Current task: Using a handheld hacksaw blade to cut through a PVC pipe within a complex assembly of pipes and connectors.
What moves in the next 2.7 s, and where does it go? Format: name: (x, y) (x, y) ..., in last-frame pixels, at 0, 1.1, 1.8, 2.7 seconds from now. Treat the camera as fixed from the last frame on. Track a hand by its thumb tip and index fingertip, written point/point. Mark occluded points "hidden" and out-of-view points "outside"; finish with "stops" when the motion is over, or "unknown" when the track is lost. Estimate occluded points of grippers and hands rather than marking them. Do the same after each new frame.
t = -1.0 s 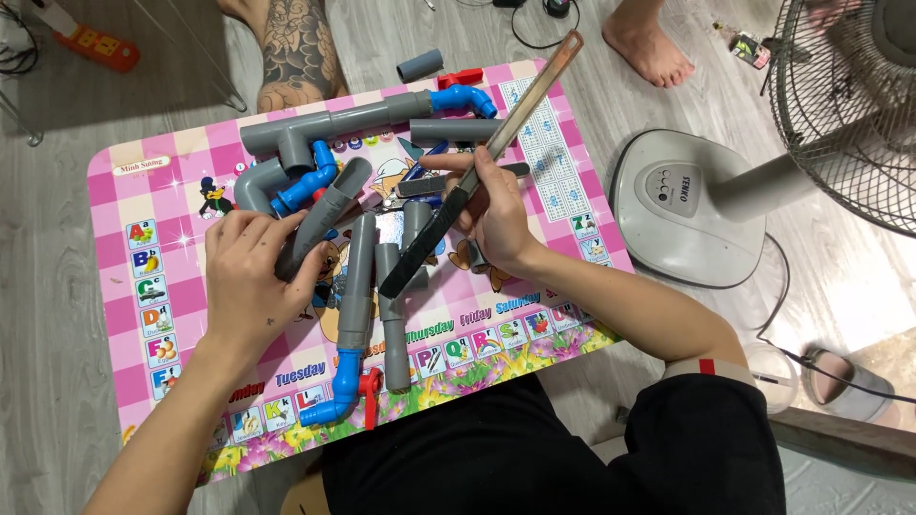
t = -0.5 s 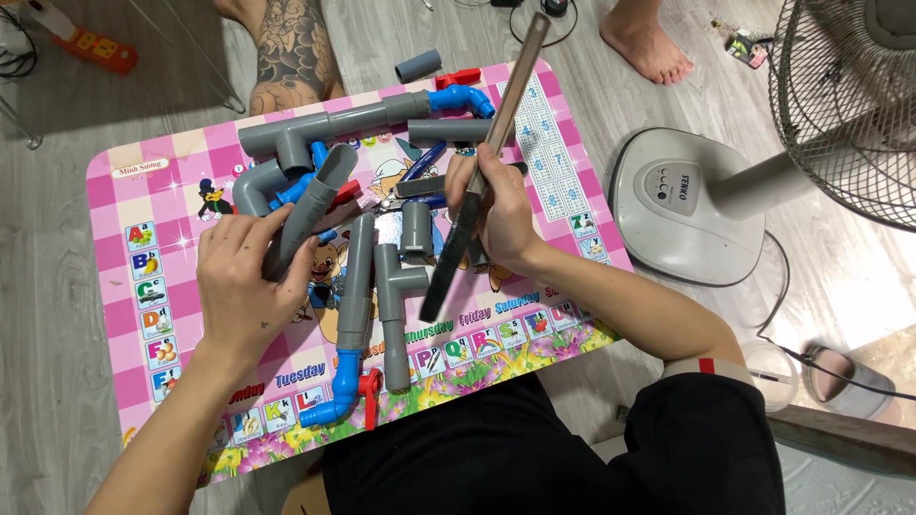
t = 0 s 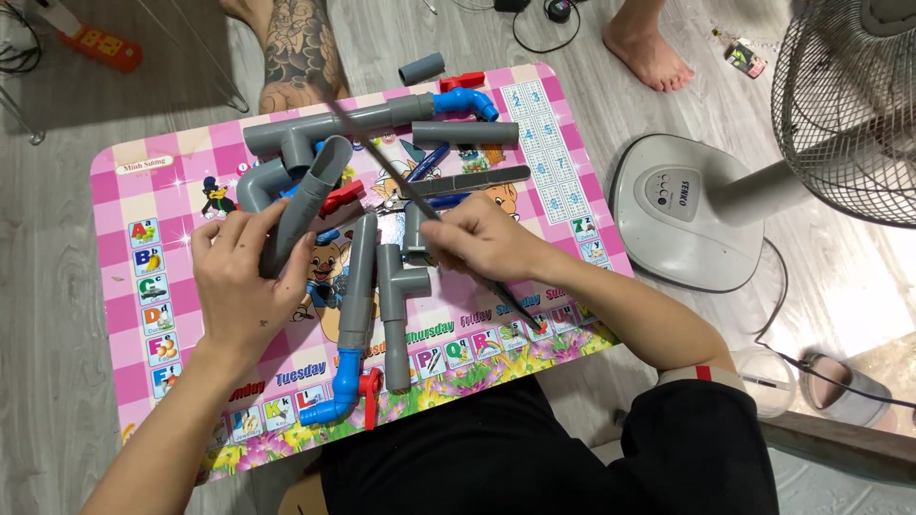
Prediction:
gray PVC pipe with slanted end: (306, 206) (342, 196) (347, 184) (347, 199)
left hand: (314, 230)/(288, 202) (302, 242)/(280, 209) (295, 251)/(282, 224) (300, 248)/(278, 220)
right hand: (424, 226)/(452, 269) (395, 260)/(366, 232) (382, 260)/(351, 237) (388, 262)/(359, 235)

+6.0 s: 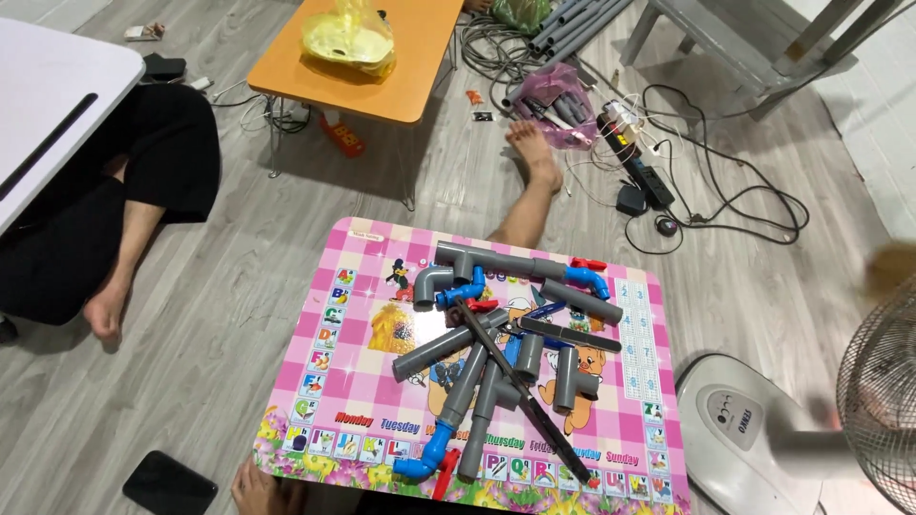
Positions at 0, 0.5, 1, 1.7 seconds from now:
gray PVC pipe with slanted end: (448, 345) (448, 345) (448, 345) (456, 327)
left hand: (301, 483)/(273, 450) (269, 458)/(263, 439) (185, 344)/(162, 337) (444, 356)/(438, 326)

